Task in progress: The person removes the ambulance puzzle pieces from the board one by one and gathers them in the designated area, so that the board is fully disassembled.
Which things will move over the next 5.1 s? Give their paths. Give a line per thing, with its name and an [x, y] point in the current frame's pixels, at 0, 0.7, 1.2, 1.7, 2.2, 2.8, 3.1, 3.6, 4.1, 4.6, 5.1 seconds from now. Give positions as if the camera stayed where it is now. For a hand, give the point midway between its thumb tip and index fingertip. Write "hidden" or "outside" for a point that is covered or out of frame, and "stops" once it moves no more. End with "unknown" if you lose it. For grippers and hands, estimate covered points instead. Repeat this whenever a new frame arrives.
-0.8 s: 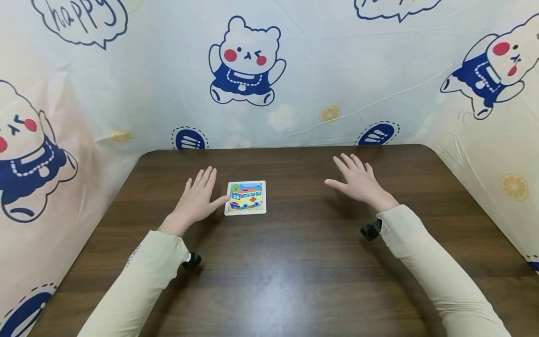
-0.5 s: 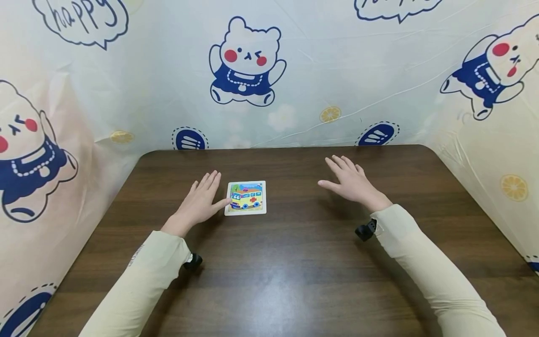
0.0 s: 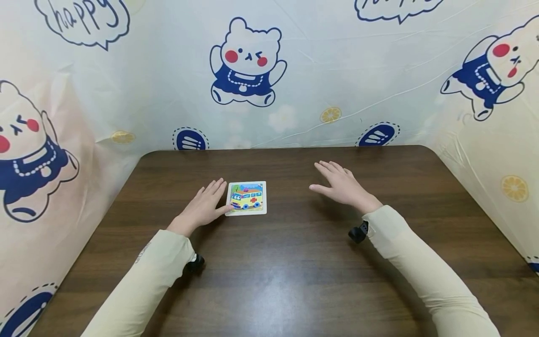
white ambulance puzzle board: [247, 198] [247, 198] [255, 201] [263, 204] [275, 210] [289, 214] stops
green corner puzzle piece: [237, 189] [237, 189] [244, 192] [251, 195] [262, 201] [274, 204] stops
blue and red edge puzzle piece: [248, 189] [248, 189] [255, 192] [262, 194] [274, 200] [285, 203] hidden hidden hidden hidden hidden
blue and orange corner puzzle piece: [259, 189] [259, 189] [266, 192] [273, 194] [285, 199] hidden hidden hidden hidden hidden hidden
ambulance windshield puzzle piece: [237, 198] [237, 198] [244, 201] [252, 205] [264, 210] [278, 214] hidden hidden hidden hidden hidden
right hand: [305, 175] [295, 181] [293, 183] [290, 185] [287, 187] [277, 194] [275, 200] [272, 204] [272, 204] [273, 202] [274, 200]

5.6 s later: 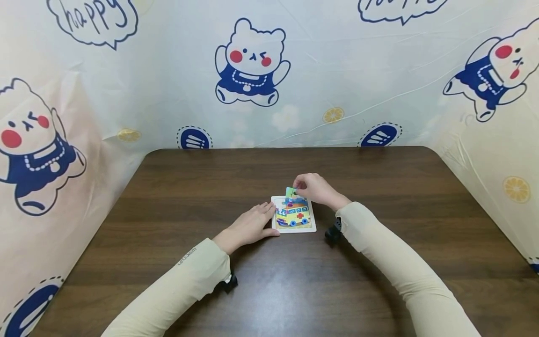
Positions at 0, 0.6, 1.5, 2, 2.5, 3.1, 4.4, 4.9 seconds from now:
green corner puzzle piece: [291, 193] [311, 188] [322, 196] stops
right hand: [287, 192] [307, 186] [319, 194] [319, 195] [316, 192] [299, 191] [279, 207] [278, 207]

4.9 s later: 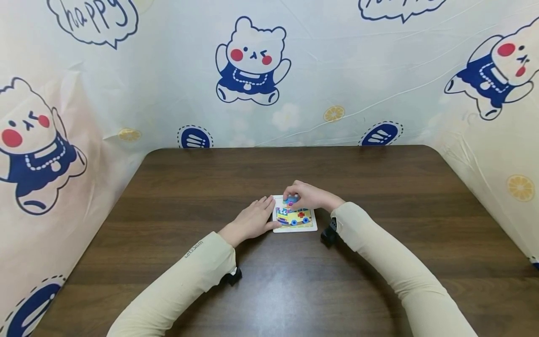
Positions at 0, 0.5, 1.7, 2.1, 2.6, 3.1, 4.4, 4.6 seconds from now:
blue and red edge puzzle piece: [292, 200] [292, 198] [303, 192] [316, 188] [333, 187] [340, 192] stops
right hand: [279, 206] [282, 199] [298, 188] [310, 184] [328, 184] [335, 188] stops

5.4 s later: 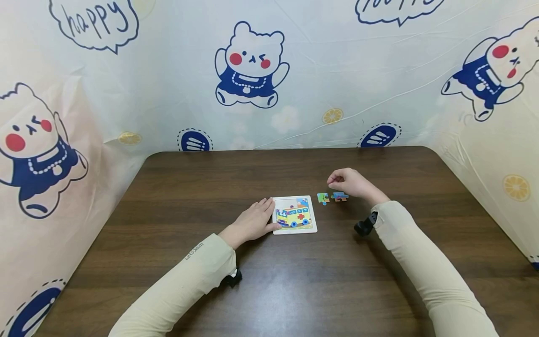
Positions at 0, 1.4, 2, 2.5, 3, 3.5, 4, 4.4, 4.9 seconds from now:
right hand: [322, 185] [292, 206] [291, 209] [290, 207] [291, 202] [293, 199] [296, 198] [297, 197] [300, 193]

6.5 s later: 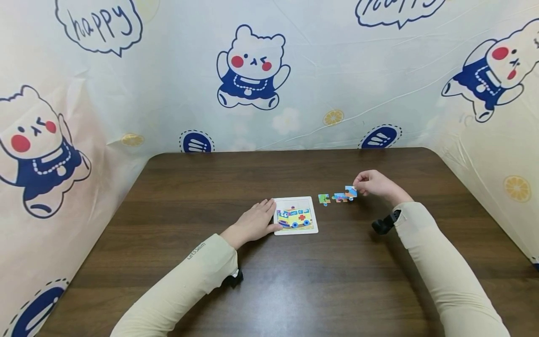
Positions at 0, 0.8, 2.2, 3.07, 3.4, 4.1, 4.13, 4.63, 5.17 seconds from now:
right hand: [348, 187] [353, 192] [341, 182] [316, 183] [308, 186] [292, 196] [291, 197] [282, 208] [280, 214]

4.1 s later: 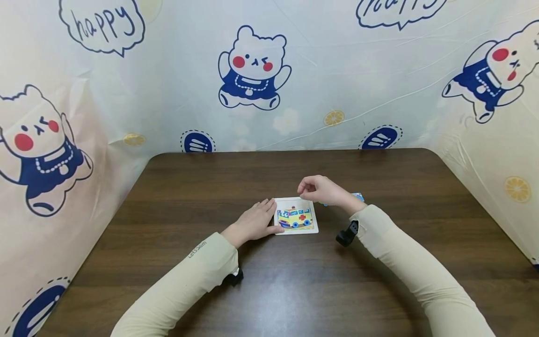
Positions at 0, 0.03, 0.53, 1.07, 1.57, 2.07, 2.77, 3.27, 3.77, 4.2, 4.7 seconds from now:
ambulance windshield puzzle piece: [285, 214] [285, 214] [285, 214] [285, 214] [284, 214] [284, 214] [284, 213] [286, 212] [289, 211] [298, 207] [309, 201]
right hand: [292, 196] [292, 196] [282, 207] [281, 214] [281, 214] [281, 213] [280, 212] [280, 210] [283, 208] [292, 203] [302, 199]

